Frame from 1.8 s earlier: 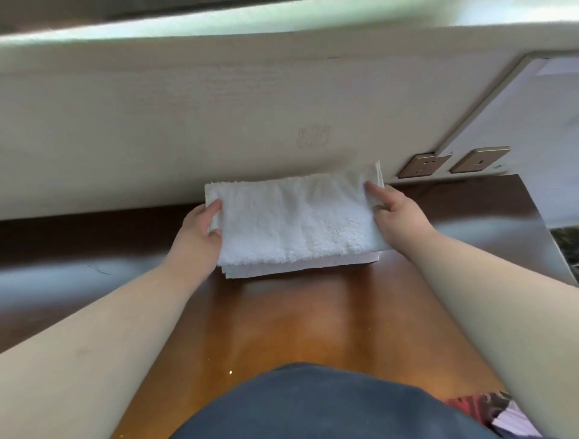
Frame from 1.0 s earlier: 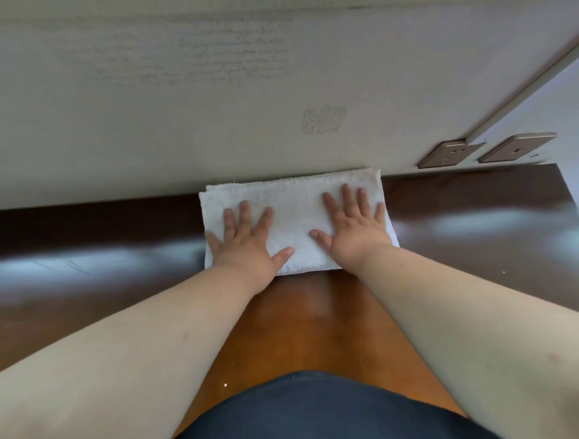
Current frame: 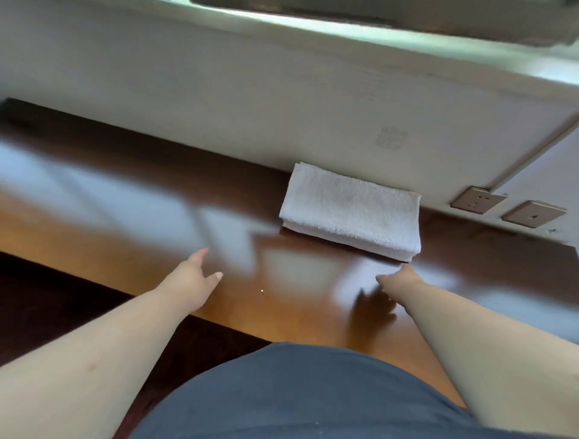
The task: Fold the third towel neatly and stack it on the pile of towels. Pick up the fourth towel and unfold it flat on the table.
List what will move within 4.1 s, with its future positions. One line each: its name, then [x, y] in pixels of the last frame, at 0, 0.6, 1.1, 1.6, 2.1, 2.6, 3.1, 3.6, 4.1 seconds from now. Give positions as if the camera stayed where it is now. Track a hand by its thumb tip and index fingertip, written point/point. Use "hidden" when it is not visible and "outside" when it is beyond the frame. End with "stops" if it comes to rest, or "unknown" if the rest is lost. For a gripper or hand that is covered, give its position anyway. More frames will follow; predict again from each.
left hand: [219, 269]/[203, 245] outside unknown
right hand: [379, 275]/[404, 267] outside outside unknown

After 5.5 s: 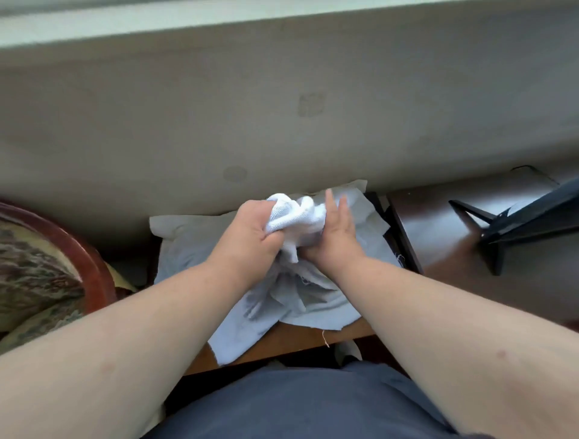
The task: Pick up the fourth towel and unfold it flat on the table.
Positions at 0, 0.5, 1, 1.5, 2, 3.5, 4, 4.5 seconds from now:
white towel with embossed lettering: [291, 240] [342, 161] [554, 193] hidden hidden outside outside outside
left hand: [274, 234]/[285, 232] [335, 148]/[320, 110] outside unknown
right hand: [293, 246]/[315, 196] [385, 109]/[393, 112] outside unknown

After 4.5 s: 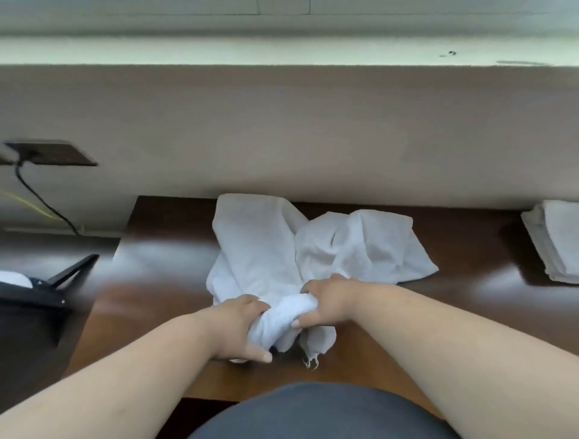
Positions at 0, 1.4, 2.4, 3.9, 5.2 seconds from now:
white towel with embossed lettering: [294, 267] [217, 290] [235, 277] [322, 274] [337, 285]
left hand: [269, 355]/[270, 306] [140, 291]/[140, 291] [144, 300]/[135, 294] [344, 300]/[330, 305] [336, 206]/[328, 209]
right hand: [290, 325]/[303, 295] [204, 213]/[226, 211] [237, 211]/[236, 201] [437, 268]/[436, 267] [447, 232]/[447, 252]

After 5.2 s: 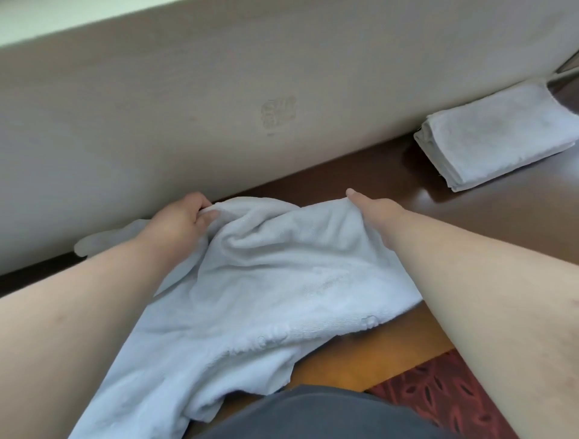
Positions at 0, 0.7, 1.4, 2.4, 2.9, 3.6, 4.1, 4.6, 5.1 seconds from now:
white towel with embossed lettering: [253, 294] [260, 288] [308, 282] [327, 278] [295, 270] [307, 278] [244, 290] [211, 353] [237, 373]
left hand: [215, 209]/[209, 215] [189, 205]/[197, 195] [338, 217]/[338, 169] [371, 183]/[367, 175] [335, 154]/[346, 143] [356, 222]/[351, 189] [402, 355]/[370, 313] [369, 336]/[364, 330] [397, 298]/[387, 301]
right hand: [345, 189]/[356, 204] [389, 191]/[397, 185] [379, 219]/[384, 218] [399, 167]/[389, 180] [364, 284]/[358, 283] [418, 270]/[402, 278] [386, 263]/[379, 268] [384, 319]/[365, 321] [391, 378]/[372, 368]

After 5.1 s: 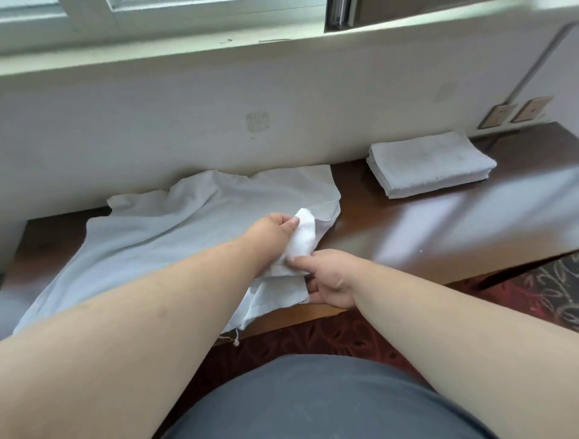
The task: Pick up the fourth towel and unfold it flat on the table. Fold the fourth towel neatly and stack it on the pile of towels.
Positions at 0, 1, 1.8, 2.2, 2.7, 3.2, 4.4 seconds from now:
white towel with embossed lettering: [190, 235] [185, 254] [190, 258] [207, 260] [234, 252] [230, 256] [206, 254]
left hand: [297, 216]/[296, 226] [321, 281]/[333, 280] [311, 321]/[310, 323] [313, 344]/[298, 347] [382, 357]/[368, 357] [351, 300]/[355, 302] [124, 203]/[111, 207]
right hand: [283, 256]/[279, 263] [317, 275]/[308, 274] [348, 293]/[335, 309] [327, 291]/[324, 296] [370, 285]/[372, 295] [360, 268]/[362, 275] [201, 284]/[216, 240]

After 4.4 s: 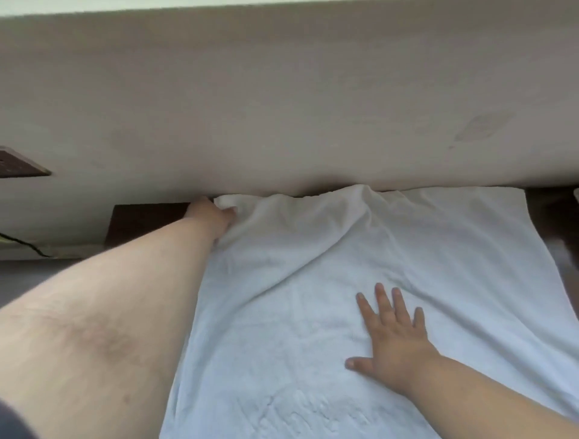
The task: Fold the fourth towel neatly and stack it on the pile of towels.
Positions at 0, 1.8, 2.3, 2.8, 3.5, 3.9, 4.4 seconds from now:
white towel with embossed lettering: [348, 308] hidden hidden outside [565, 372] [519, 342] [507, 338]

